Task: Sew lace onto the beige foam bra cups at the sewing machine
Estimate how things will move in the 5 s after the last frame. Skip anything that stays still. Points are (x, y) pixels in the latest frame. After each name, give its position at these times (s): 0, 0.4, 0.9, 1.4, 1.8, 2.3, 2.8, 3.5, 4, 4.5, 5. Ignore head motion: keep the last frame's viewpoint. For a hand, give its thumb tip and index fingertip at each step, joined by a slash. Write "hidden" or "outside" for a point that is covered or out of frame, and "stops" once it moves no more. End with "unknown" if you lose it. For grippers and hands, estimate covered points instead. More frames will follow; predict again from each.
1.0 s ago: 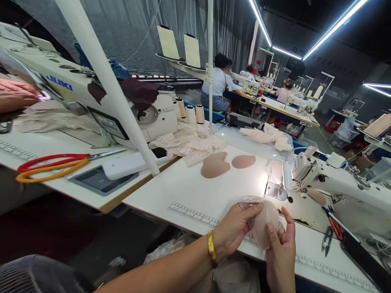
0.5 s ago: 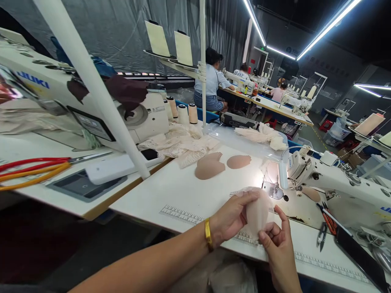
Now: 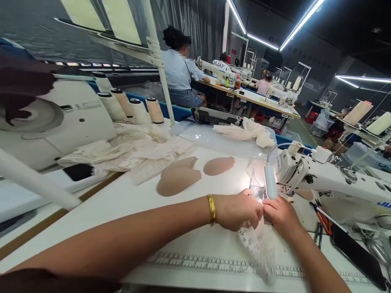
lace-covered beige bra cup: (259, 236) (263, 232) (264, 228) (262, 223) (260, 219) (261, 214) (262, 211) (260, 202) (264, 206) (262, 202) (262, 199)
left hand: (241, 221)/(246, 234) (247, 218)/(251, 230) (248, 218)/(252, 227) (248, 212)/(251, 221) (238, 208)/(246, 214) (242, 203)/(249, 207) (243, 201)/(249, 205) (251, 216)/(252, 207) (246, 210)/(248, 213) (246, 198)/(257, 207) (247, 198)/(257, 205)
right hand: (271, 206)/(263, 213) (274, 209)/(263, 209) (278, 209)/(267, 208) (278, 208)/(267, 207) (276, 211)/(267, 214) (280, 208)/(271, 208) (282, 204)/(273, 198) (269, 216)/(264, 206) (285, 207)/(278, 213) (272, 208)/(265, 203) (273, 205)/(267, 202)

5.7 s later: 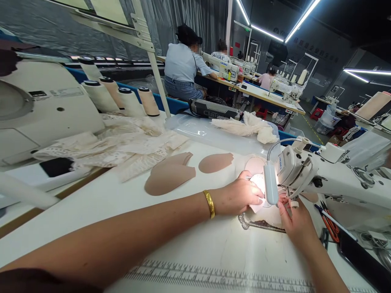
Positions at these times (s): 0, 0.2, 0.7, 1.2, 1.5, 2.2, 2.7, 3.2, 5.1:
lace-covered beige bra cup: (263, 201) (262, 199) (261, 193) (259, 189) (258, 185) (257, 171) (247, 184) (237, 187) outside
left hand: (246, 200)/(254, 208) (246, 201)/(256, 208) (247, 202)/(253, 206) (251, 212)/(247, 218) (254, 208)/(249, 213) (243, 170)/(254, 169) (252, 205)/(248, 212) (261, 207)/(257, 205) unknown
right hand: (281, 204)/(280, 202) (281, 204)/(280, 203) (281, 205)/(279, 205) (272, 217)/(265, 219) (274, 213)/(266, 215) (274, 209)/(269, 210) (273, 209)/(267, 204) (273, 208)/(267, 207) unknown

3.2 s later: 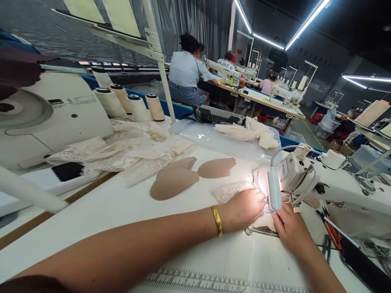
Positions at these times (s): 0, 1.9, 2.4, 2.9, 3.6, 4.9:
lace-covered beige bra cup: (239, 192) outside hidden hidden hidden hidden
cream lace piece: hidden hidden (152, 158) (120, 198) (189, 279) (238, 237)
cream lace piece: hidden hidden hidden hidden (181, 283) (170, 189)
black thread snips: (327, 247) hidden hidden hidden (331, 255) hidden

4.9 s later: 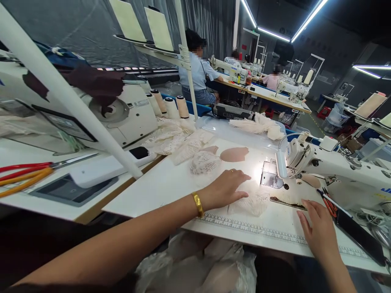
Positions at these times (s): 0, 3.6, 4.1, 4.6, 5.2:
cream lace piece: (252, 199) hidden hidden (261, 203) (242, 197)

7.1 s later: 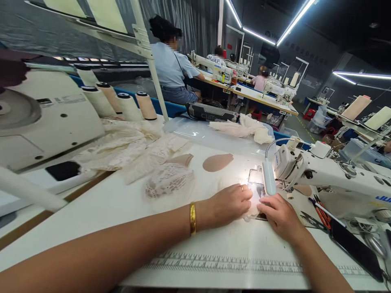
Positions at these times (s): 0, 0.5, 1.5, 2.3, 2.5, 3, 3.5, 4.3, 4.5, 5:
beige foam bra cup: (250, 203) (250, 205) (255, 199) (256, 198) (256, 196) (250, 200) (229, 233) (242, 229) (243, 231) (262, 229)
cream lace piece: (247, 208) (248, 211) (253, 207) (255, 207) (255, 204) (249, 203) (228, 235) (234, 222) (235, 224) (257, 256)
left hand: (246, 203)/(239, 211) (249, 205)/(243, 212) (257, 199)/(255, 195) (249, 193)/(257, 198) (249, 190)/(254, 194) (242, 191)/(255, 195) (234, 218)/(241, 207) (234, 202)/(241, 204) (243, 206)/(247, 207) (246, 246)/(249, 258)
right hand: (268, 208)/(256, 209) (268, 210)/(257, 208) (270, 203)/(264, 204) (271, 204)/(263, 203) (271, 202)/(263, 200) (263, 203)/(261, 194) (244, 242)/(245, 222) (254, 224)/(263, 202) (254, 224)/(265, 202) (268, 213)/(263, 216)

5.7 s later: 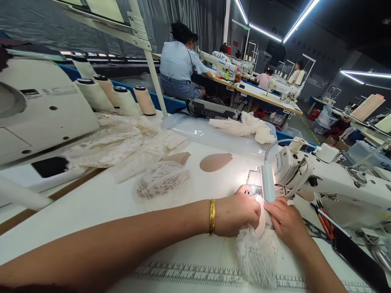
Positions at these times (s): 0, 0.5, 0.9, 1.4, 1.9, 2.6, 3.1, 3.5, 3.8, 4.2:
beige foam bra cup: (261, 221) (262, 219) (261, 217) (260, 216) (260, 210) (256, 200) (256, 202) (262, 209) (260, 203) (260, 201)
cream lace piece: (257, 251) (256, 246) (256, 238) (256, 229) (258, 215) (254, 196) (254, 196) (258, 199) (257, 192) (257, 189)
left hand: (243, 222)/(249, 232) (243, 219)/(249, 230) (238, 212)/(246, 222) (237, 210)/(243, 216) (243, 203)/(248, 205) (247, 210)/(246, 203) (244, 226)/(246, 211) (239, 207)/(251, 214) (243, 199)/(254, 209) (241, 198)/(252, 208)
right hand: (274, 212)/(261, 208) (276, 211)/(263, 205) (276, 210)/(264, 203) (274, 214)/(267, 221) (281, 203)/(274, 198) (262, 221)/(259, 209) (268, 214)/(263, 209) (279, 215)/(272, 219) (270, 208)/(263, 203) (271, 207)/(264, 199)

